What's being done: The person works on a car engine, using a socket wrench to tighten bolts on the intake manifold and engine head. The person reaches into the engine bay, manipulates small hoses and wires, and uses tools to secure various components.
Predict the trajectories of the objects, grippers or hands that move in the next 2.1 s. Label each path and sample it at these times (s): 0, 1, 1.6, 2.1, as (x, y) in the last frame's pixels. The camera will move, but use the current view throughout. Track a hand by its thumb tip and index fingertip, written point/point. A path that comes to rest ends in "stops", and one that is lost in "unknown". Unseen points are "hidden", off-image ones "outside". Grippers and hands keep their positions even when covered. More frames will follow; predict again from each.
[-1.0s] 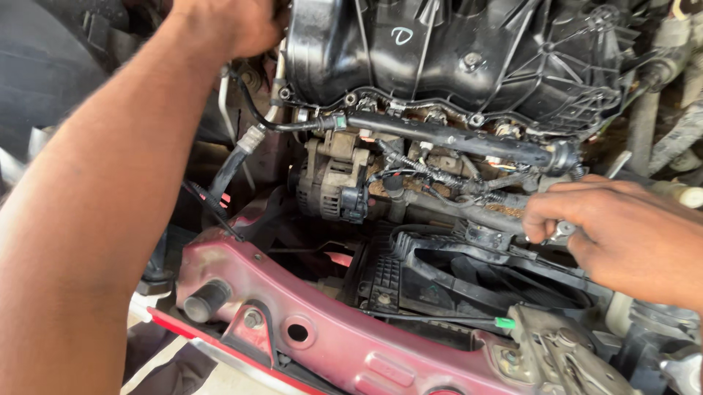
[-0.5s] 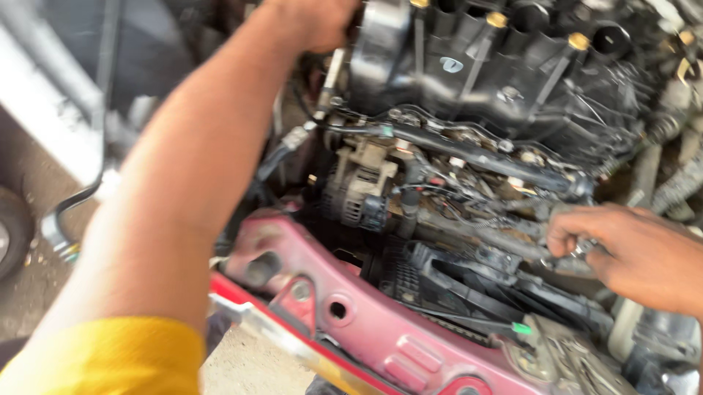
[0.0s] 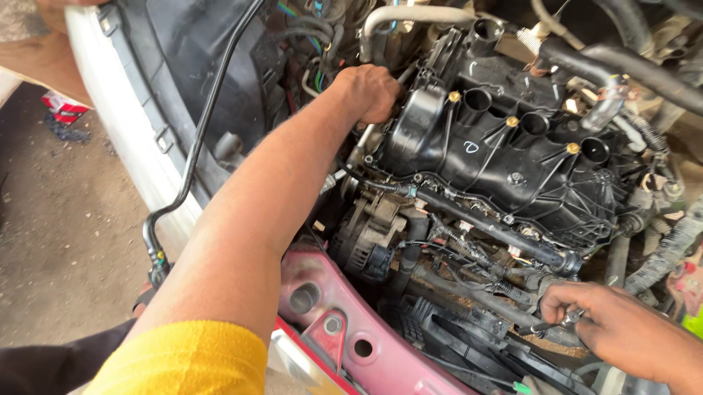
metal socket wrench: (570, 317) (575, 317) (583, 325) (583, 320)
left hand: (374, 102)/(379, 100) (375, 112)/(390, 101) (384, 112)/(395, 98) (384, 111)/(395, 106)
right hand: (589, 330)/(559, 320) (587, 330)/(562, 320) (605, 332)/(566, 319) (600, 329)/(568, 314)

